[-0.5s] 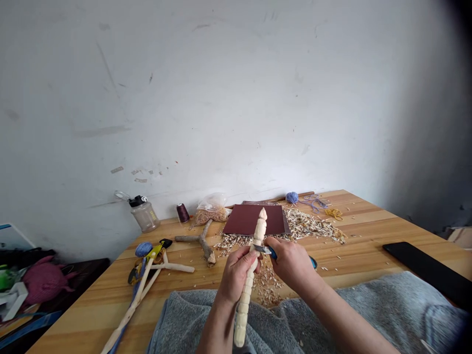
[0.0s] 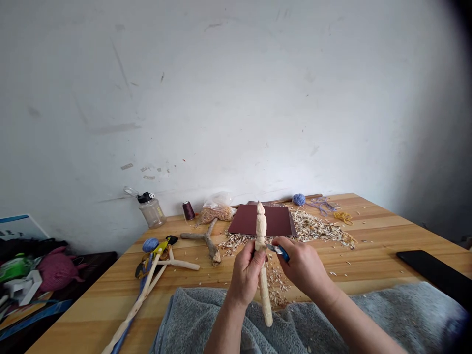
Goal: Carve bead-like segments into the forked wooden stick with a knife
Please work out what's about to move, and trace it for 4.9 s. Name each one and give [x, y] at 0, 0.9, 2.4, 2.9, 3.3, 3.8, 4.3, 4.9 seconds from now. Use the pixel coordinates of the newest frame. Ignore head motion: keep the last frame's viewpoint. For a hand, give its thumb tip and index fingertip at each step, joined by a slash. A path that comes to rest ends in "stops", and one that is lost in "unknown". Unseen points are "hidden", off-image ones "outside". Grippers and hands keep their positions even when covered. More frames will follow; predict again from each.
blue and black utility knife: [285, 255] [295, 260] [294, 258] [290, 251] [292, 260] [292, 261] [288, 260] [283, 261]
left hand: [263, 249]/[267, 255] [269, 251]/[268, 249] [271, 254]/[271, 256] [269, 261]/[272, 263] [272, 259]/[269, 263] [269, 257]/[268, 264] [266, 263]/[263, 269] [265, 265]/[262, 269]
right hand: [280, 251]/[274, 248] [279, 254]/[279, 253] [283, 253]/[279, 252] [276, 252]/[273, 256] [280, 257]/[274, 257] [282, 257]/[274, 257] [282, 257]/[272, 256] [277, 258]/[269, 258]

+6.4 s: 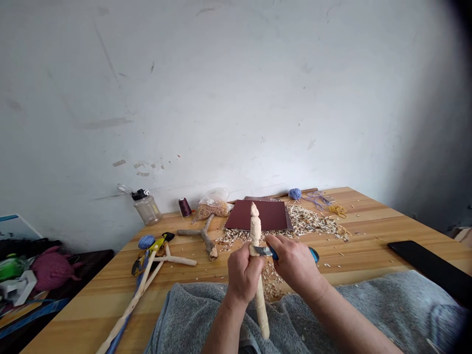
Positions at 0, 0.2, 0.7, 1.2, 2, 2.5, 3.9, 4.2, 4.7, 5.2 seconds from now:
carved forked wooden stick: [257, 258] [258, 263] [253, 254] [255, 254] [257, 254] [256, 252] [252, 262] [254, 254] [245, 248] [240, 251]
blue and black utility knife: [284, 254] [277, 253] [285, 255] [286, 256] [287, 257] [285, 256] [283, 242] [279, 248] [274, 239] [271, 242]
left hand: [260, 257]/[257, 264] [263, 258]/[263, 263] [259, 252]/[260, 250] [258, 252]/[260, 255] [260, 251]/[262, 255] [259, 254]/[259, 258] [260, 262]/[262, 258] [261, 249]/[262, 247] [252, 244]/[251, 240] [248, 245]/[248, 242]
right hand: [278, 252]/[269, 247] [270, 252]/[265, 255] [278, 252]/[270, 251] [278, 253]/[270, 250] [278, 253]/[271, 251] [278, 253]/[268, 249] [270, 243]/[267, 249] [277, 247]/[269, 243] [265, 239]/[261, 240] [260, 239]/[259, 241]

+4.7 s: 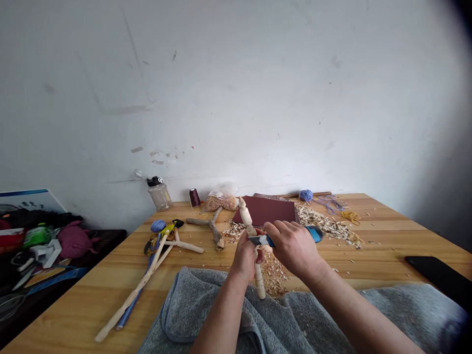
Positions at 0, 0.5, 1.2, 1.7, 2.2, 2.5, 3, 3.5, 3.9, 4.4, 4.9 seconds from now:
carved forked wooden stick: [254, 243] [248, 245] [252, 245] [253, 246] [256, 255] [254, 251] [252, 245] [250, 238] [251, 241] [254, 242] [256, 241]
left hand: [261, 239]/[260, 236] [257, 240]/[257, 237] [260, 246]/[259, 243] [262, 247]/[261, 244] [264, 254]/[266, 257] [262, 243]/[264, 243] [261, 236]/[259, 229] [259, 234]/[256, 233] [262, 238]/[261, 236] [266, 238]/[261, 241] [268, 237]/[263, 241]
right hand: [275, 236]/[270, 237] [269, 236]/[267, 238] [271, 239]/[268, 240] [274, 239]/[267, 236] [268, 241]/[264, 244] [271, 236]/[268, 237] [271, 243]/[259, 236] [277, 238]/[268, 234] [274, 239]/[268, 234] [277, 236]/[273, 235] [278, 235]/[274, 236]

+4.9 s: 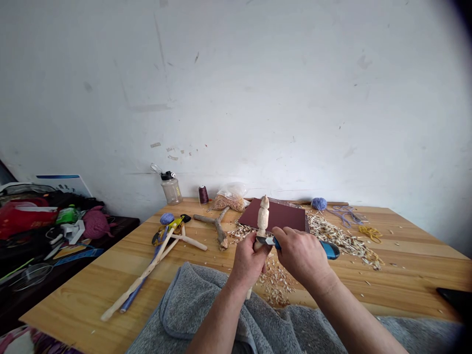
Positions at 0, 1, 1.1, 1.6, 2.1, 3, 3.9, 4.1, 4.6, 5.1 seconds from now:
blue and black utility knife: [296, 246] [293, 245] [282, 243] [293, 245] [295, 247] [291, 248] [289, 247] [291, 248] [290, 249] [288, 237]
right hand: [283, 241]/[279, 241] [282, 242]/[275, 239] [278, 242]/[273, 244] [279, 242]/[273, 239] [281, 242]/[277, 241] [275, 246]/[272, 241] [273, 244]/[269, 240] [271, 245]/[270, 240] [269, 251]/[271, 244] [275, 243]/[272, 242]

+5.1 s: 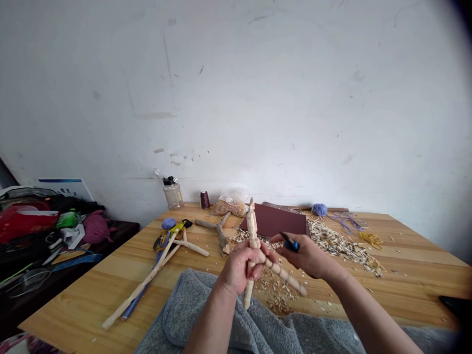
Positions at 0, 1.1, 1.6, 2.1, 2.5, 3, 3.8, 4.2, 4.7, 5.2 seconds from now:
carved forked wooden stick: [256, 252] [259, 254] [260, 258] [264, 250] [259, 251] [261, 253] [265, 261] [263, 264] [263, 256] [266, 259]
blue and black utility knife: [291, 243] [293, 251] [298, 253] [286, 252] [295, 244] [302, 245] [298, 249] [295, 257] [308, 261] [297, 252]
left hand: [262, 256]/[267, 257] [268, 252]/[268, 255] [270, 258]/[272, 265] [265, 251]/[266, 250] [265, 248]/[269, 248] [265, 250]/[272, 251] [268, 258]/[278, 265] [272, 264]/[275, 269] [274, 250]/[274, 256] [272, 256]/[276, 261]
right hand: [278, 248]/[274, 247] [273, 245]/[275, 249] [275, 248]/[276, 252] [271, 246]/[273, 255] [280, 240]/[283, 247] [283, 239]/[279, 238] [280, 247]/[276, 248] [277, 251]/[277, 257] [284, 243]/[288, 257] [281, 245]/[283, 254]

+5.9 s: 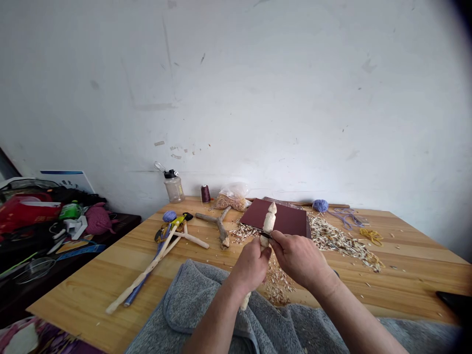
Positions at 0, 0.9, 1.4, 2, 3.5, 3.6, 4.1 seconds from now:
blue and black utility knife: [296, 253] [295, 244] [299, 245] [306, 251] [295, 248] [295, 248] [303, 238]
left hand: [272, 247]/[271, 252] [268, 245]/[273, 247] [269, 246]/[275, 251] [271, 242]/[269, 239] [273, 244]/[273, 253] [272, 244]/[272, 249] [270, 239]/[272, 241]
right hand: [273, 241]/[276, 247] [277, 237]/[283, 246] [278, 238]/[280, 245] [286, 229]/[284, 239] [276, 239]/[277, 245] [275, 238]/[277, 245] [286, 234]/[289, 241]

